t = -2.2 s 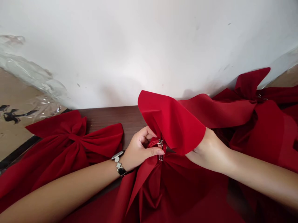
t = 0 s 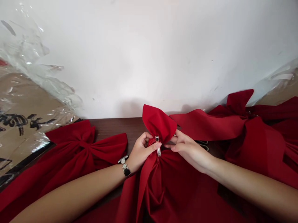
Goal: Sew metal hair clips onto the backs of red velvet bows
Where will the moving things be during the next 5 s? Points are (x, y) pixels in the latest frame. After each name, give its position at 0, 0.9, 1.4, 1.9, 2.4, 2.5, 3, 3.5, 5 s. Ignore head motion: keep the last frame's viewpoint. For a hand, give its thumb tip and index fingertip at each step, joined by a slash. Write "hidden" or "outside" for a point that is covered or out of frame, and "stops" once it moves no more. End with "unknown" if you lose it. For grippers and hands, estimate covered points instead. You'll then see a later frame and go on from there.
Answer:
red velvet bow: (159, 149) (163, 157) (163, 155) (161, 154) (160, 154) (160, 154) (159, 155) (159, 156) (160, 159)
silver metal hair clip: (158, 147) (167, 159) (163, 155) (161, 153) (162, 155) (162, 156) (163, 157) (164, 158) (164, 162)
sewing needle with thread: hidden (169, 146) (167, 148) (166, 149) (164, 150) (165, 151) (164, 152) (164, 154) hidden
left hand: (162, 143)/(153, 142) (172, 160)/(167, 150) (167, 155)/(165, 145) (164, 151)/(163, 141) (164, 154)/(160, 153) (164, 155)/(161, 154) (165, 155)/(162, 152) (166, 157)/(162, 152) (167, 162)/(167, 153)
right hand: (171, 149)/(162, 132) (174, 142)/(174, 147) unknown

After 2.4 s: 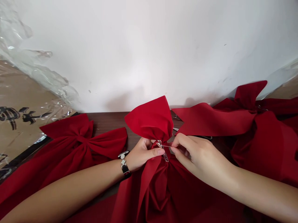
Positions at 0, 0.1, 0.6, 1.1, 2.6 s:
silver metal hair clip: (163, 152) (164, 153) (165, 153) (165, 154) (166, 159)
left hand: (165, 151)/(161, 150) (166, 152)/(162, 150) (167, 152)/(163, 148) (168, 154)/(163, 148) (168, 159)/(169, 149)
right hand: (177, 147)/(179, 153) (177, 148)/(179, 156) (173, 154)/(176, 158) (171, 155)/(174, 159) (170, 159)/(175, 155)

